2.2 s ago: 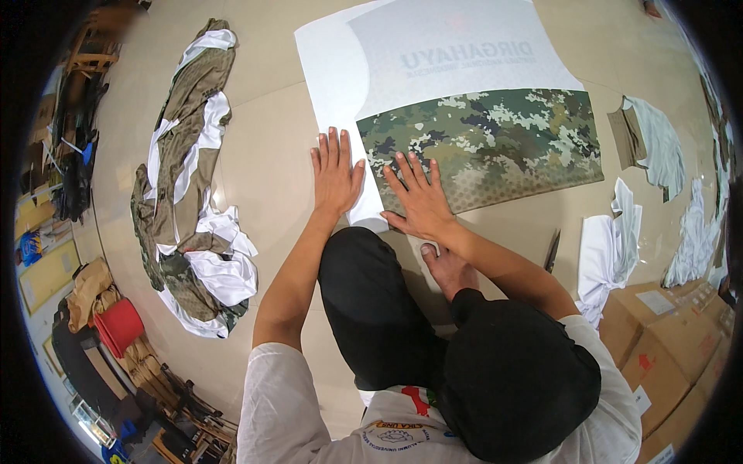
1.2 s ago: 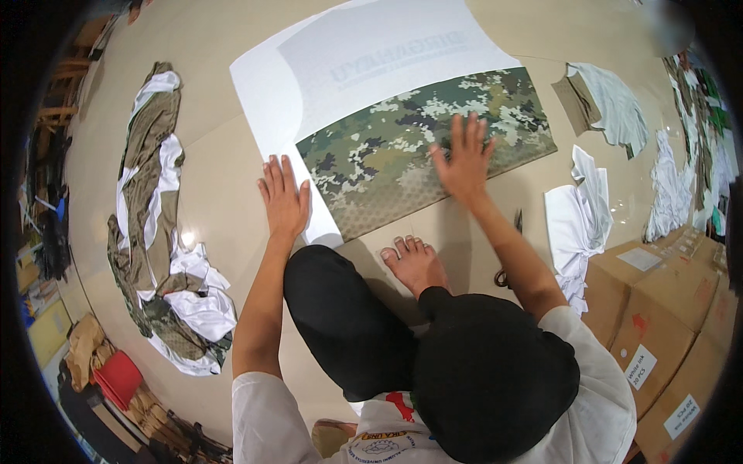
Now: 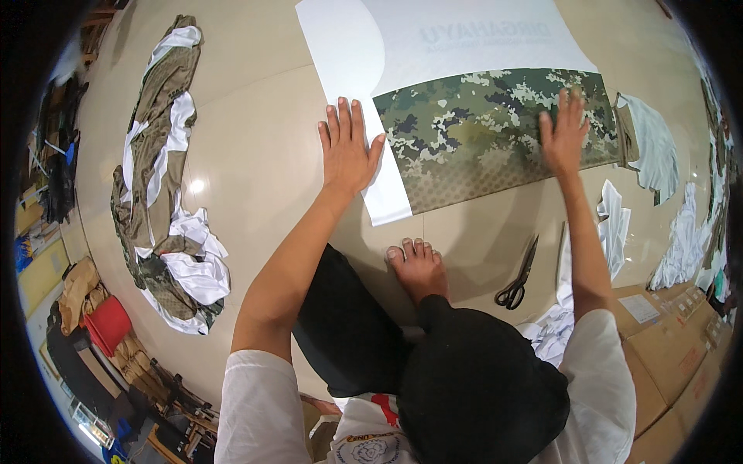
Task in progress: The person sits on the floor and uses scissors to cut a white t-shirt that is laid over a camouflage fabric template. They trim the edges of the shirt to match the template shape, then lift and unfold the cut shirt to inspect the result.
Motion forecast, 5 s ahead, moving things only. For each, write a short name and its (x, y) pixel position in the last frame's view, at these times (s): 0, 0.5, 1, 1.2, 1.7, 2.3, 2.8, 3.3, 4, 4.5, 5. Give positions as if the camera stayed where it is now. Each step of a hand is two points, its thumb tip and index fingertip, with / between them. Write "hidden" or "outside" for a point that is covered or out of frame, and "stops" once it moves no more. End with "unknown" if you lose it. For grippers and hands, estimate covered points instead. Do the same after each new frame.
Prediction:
black scissors: (520, 277) (520, 277) (520, 277) (520, 277) (520, 277) (520, 277) (520, 277) (523, 279) (451, 282) (428, 258) (424, 252)
left hand: (382, 136)/(353, 103) (359, 120)/(350, 105) (349, 118)/(344, 110) (346, 115)/(334, 106) (395, 128)/(374, 95) (393, 138)/(365, 108) (392, 137)/(363, 110) (405, 146)/(373, 120) (394, 167)/(365, 142) (380, 176)/(355, 150) unknown
right hand: (543, 114)/(563, 89) (497, 160)/(517, 131) (499, 162)/(521, 132) unknown

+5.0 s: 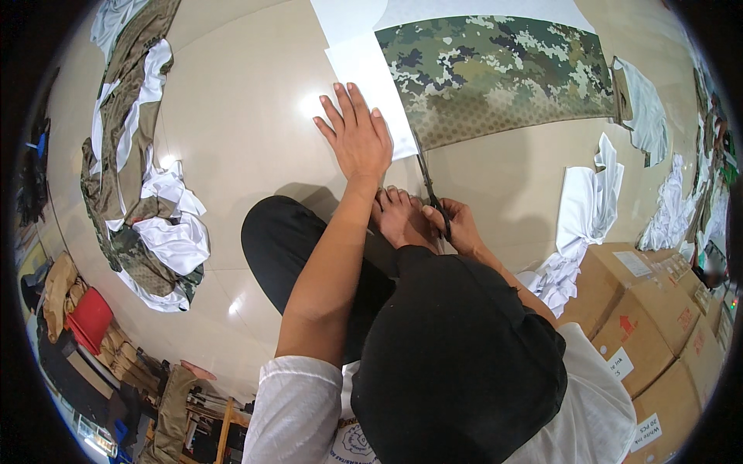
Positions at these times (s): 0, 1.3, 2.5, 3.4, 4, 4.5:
black scissors: (430, 188) (429, 187) (424, 171) (417, 149) (416, 148) (413, 129)
right hand: (424, 208)/(433, 219) (426, 209)/(435, 221) (419, 189)/(426, 201) (411, 166)/(423, 180) (412, 167)/(423, 181) (407, 147)/(420, 164)

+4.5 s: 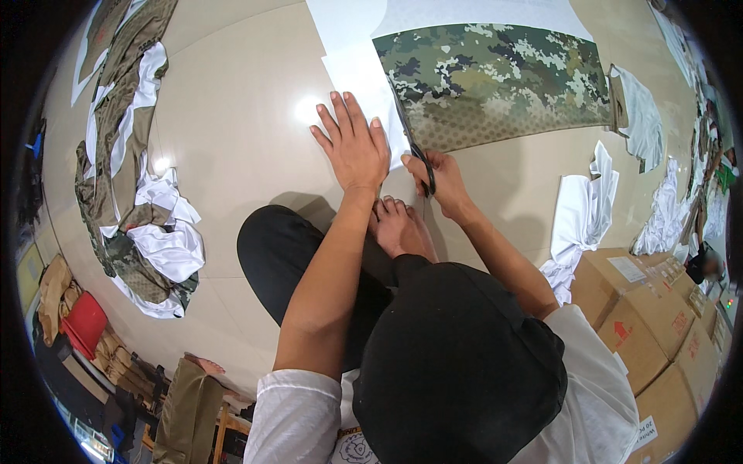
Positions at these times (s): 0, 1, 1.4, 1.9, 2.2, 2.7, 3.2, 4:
black scissors: (412, 143) (405, 123) (402, 120) (397, 100) (396, 99) (395, 90) (393, 90) (575, 84)
right hand: (404, 157)/(416, 174) (395, 135)/(411, 154) (393, 133)/(411, 150) (388, 114)/(401, 133) (388, 117)/(402, 134) (384, 103)/(398, 121) (383, 104)/(397, 120) (548, 86)/(570, 105)

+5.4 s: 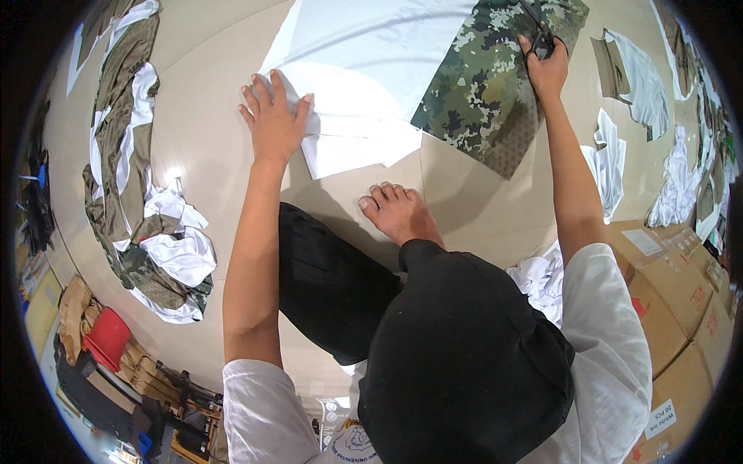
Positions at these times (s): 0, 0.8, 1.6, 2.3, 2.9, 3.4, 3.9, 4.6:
black scissors: (541, 28) (442, 189) (425, 183) (421, 179) (418, 174) (419, 174) (421, 172) (422, 152)
white fabric offcut: (342, 128) (338, 115) (333, 116) stops
left hand: (304, 96)/(275, 71) (386, 165)/(377, 147) (400, 169)/(395, 138) (389, 169)/(390, 146) stops
right hand: (519, 38)/(551, 38) (438, 209)/(448, 220) (423, 197)/(428, 214) (413, 193)/(420, 210) (410, 187)/(417, 204) (411, 189)/(419, 204) (415, 191)/(425, 205) (419, 172)/(433, 185)

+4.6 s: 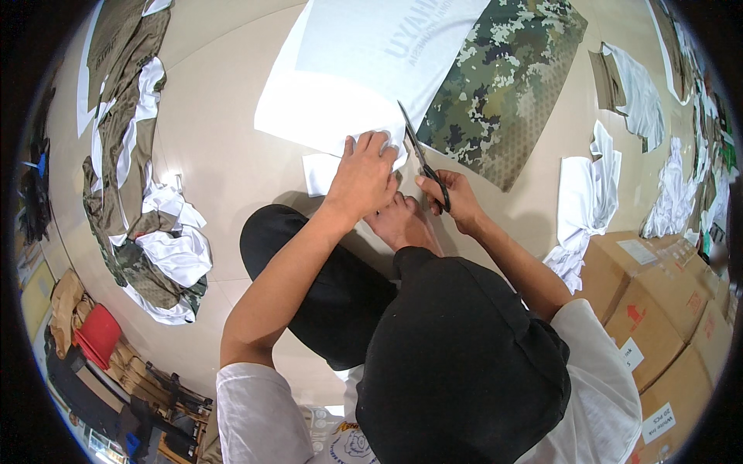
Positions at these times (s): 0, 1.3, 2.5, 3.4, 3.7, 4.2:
black scissors: (421, 160) (428, 146) (419, 122) (421, 118) (412, 105) (402, 101)
right hand: (417, 179)/(430, 193) (428, 168)/(442, 177) (427, 147)/(445, 154) (431, 142)/(451, 145) (421, 128)/(446, 131) (415, 124)/(437, 126)

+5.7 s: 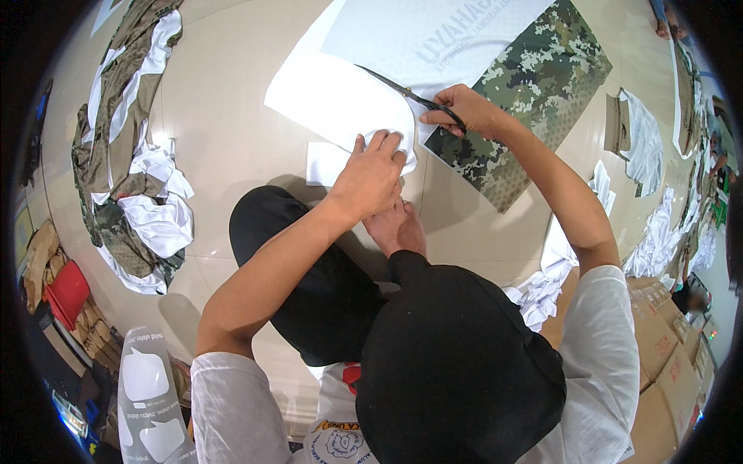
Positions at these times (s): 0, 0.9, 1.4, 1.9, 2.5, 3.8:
black scissors: (410, 93) (393, 83) (381, 75) (376, 72) (370, 66) (437, 136)
white fabric offcut: (340, 113) (339, 112) (340, 112) (339, 113) (340, 112) (425, 221)
left hand: (394, 179)/(396, 158) (395, 182)/(396, 159) (396, 182)/(396, 160) (397, 182)/(395, 161) (397, 182)/(397, 161) (439, 218)/(437, 207)
right hand: (421, 119)/(442, 124) (404, 108)/(425, 112) (391, 99)/(418, 102) (387, 97)/(416, 98) (380, 89)/(408, 92) (433, 168)/(423, 170)

